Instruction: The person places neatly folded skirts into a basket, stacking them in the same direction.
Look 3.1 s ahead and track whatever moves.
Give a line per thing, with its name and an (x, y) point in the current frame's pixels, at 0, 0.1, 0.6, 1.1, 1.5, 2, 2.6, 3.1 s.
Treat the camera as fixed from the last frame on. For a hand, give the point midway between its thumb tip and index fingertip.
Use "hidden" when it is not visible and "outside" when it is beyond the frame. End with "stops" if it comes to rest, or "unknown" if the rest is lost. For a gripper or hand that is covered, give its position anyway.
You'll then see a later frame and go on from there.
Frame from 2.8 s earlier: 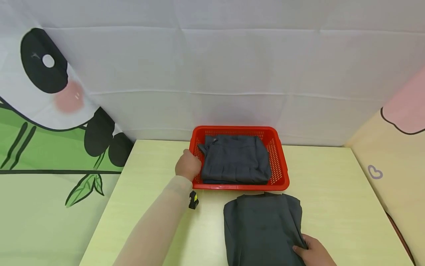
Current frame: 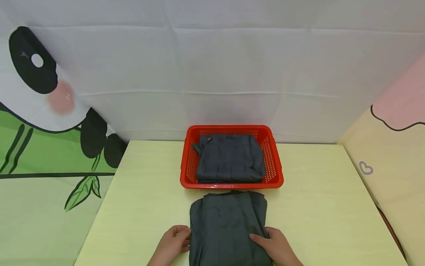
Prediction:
folded dark gray pleated skirt: (229, 231) (229, 231) (231, 231) (232, 233) (231, 234) (235, 211) (232, 153) (230, 155)
left hand: (184, 227) (188, 227) (207, 227) (207, 229) (206, 228) (208, 203) (208, 151) (206, 151)
right hand: (246, 233) (246, 232) (246, 233) (246, 234) (247, 235) (254, 209) (245, 158) (243, 158)

